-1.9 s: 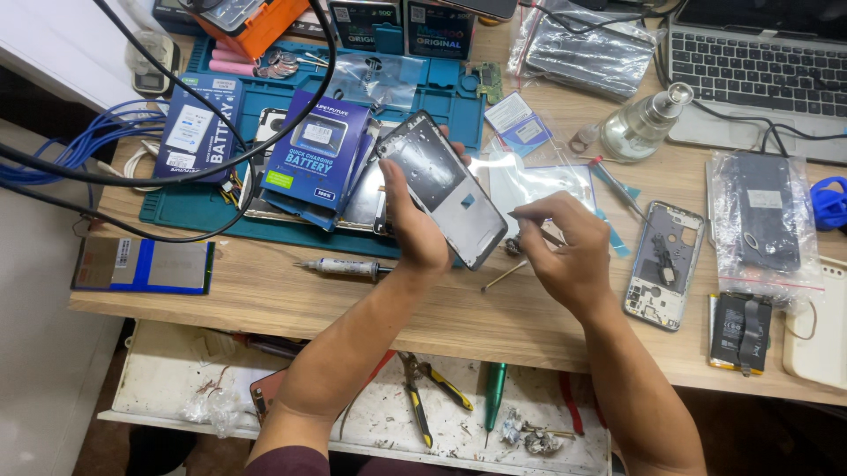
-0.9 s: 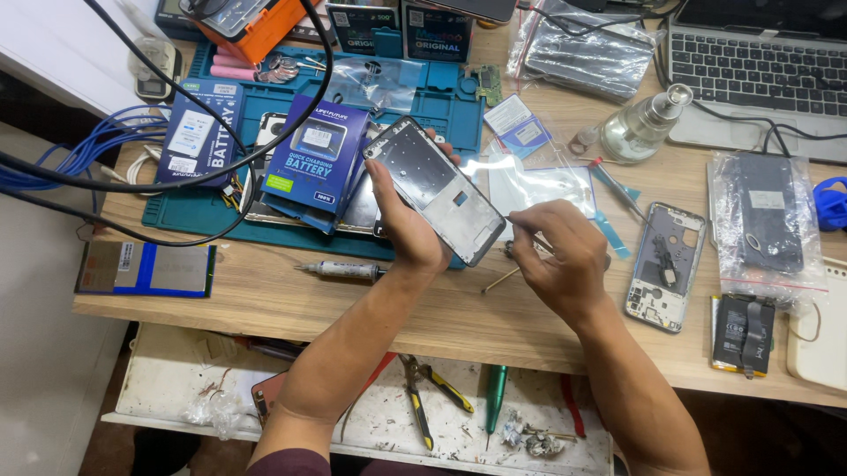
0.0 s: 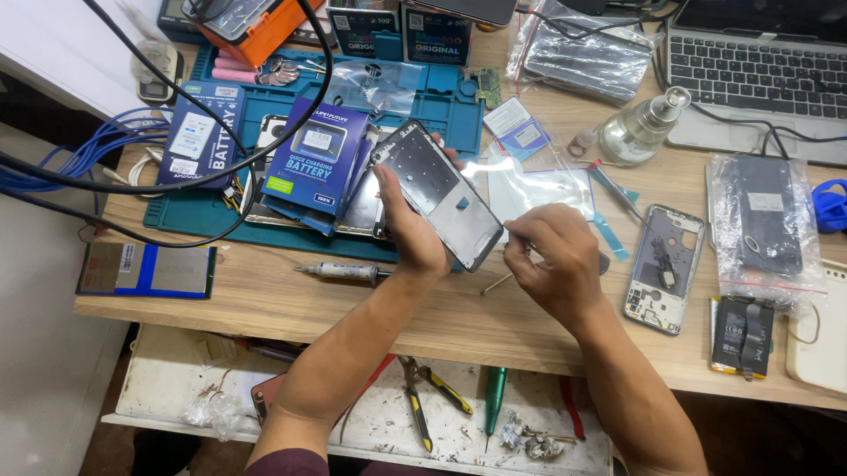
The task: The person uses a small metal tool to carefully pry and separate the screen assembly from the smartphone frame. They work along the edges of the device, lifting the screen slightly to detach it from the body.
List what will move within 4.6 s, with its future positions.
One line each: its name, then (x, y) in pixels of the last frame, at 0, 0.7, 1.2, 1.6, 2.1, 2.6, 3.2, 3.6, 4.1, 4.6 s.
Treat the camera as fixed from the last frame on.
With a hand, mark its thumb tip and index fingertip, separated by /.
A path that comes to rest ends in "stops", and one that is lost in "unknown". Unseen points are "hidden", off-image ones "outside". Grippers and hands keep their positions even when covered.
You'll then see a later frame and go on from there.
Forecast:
black and silver smartphone frame: (438, 194) (473, 216) (495, 230) (511, 240) (520, 255) (530, 264) stops
small thin metal pry tool: (521, 235) (525, 227) (536, 222) (550, 217) (567, 212) (569, 210) (565, 208) (566, 208) (575, 211) (576, 214)
left hand: (381, 174)/(434, 144) (436, 195)/(487, 167) (465, 210)/(516, 180) (492, 219)/(539, 186) (502, 233)/(548, 209) (511, 235)/(561, 211) (511, 231)/(559, 207) (517, 231)/(561, 204) (514, 230)/(552, 195) (512, 243)/(546, 195)
right hand: (517, 234)/(508, 236) (522, 223)/(512, 228) (532, 219)/(525, 220) (548, 211)/(539, 212) (563, 205)/(557, 203) (564, 202)/(557, 198) (558, 202)/(551, 199) (559, 202)/(552, 199) (571, 208)/(563, 204) (569, 217)/(566, 207)

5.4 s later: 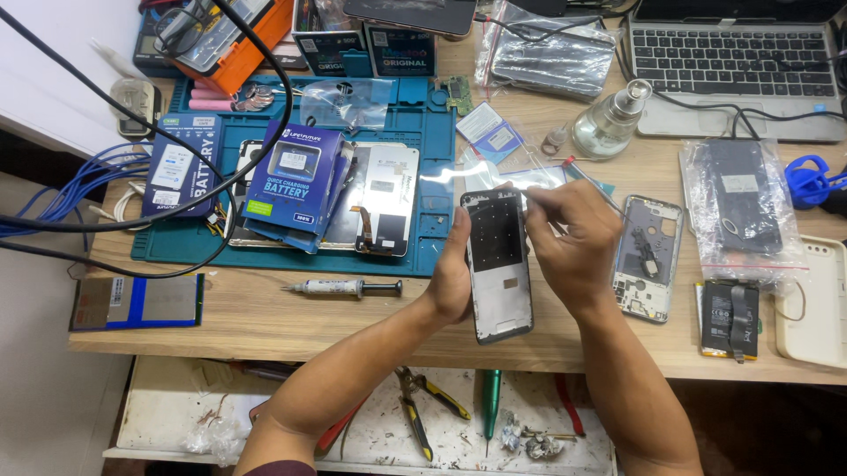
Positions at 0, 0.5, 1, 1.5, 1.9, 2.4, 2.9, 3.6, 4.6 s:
left hand: (459, 215)/(519, 203) (469, 223)/(523, 207) (475, 229)/(525, 206) (478, 224)/(521, 188) (486, 236)/(520, 193) (490, 235)/(522, 191) (484, 236)/(519, 191) (477, 233)/(521, 197) (478, 233)/(518, 197)
right hand: (535, 202)/(528, 198) (532, 201)/(526, 196) (535, 201)/(529, 197) (537, 202)/(528, 199) (545, 212)/(535, 204) (546, 216)/(537, 209) (540, 220)/(534, 212) (540, 209)/(533, 205) (542, 210)/(533, 205)

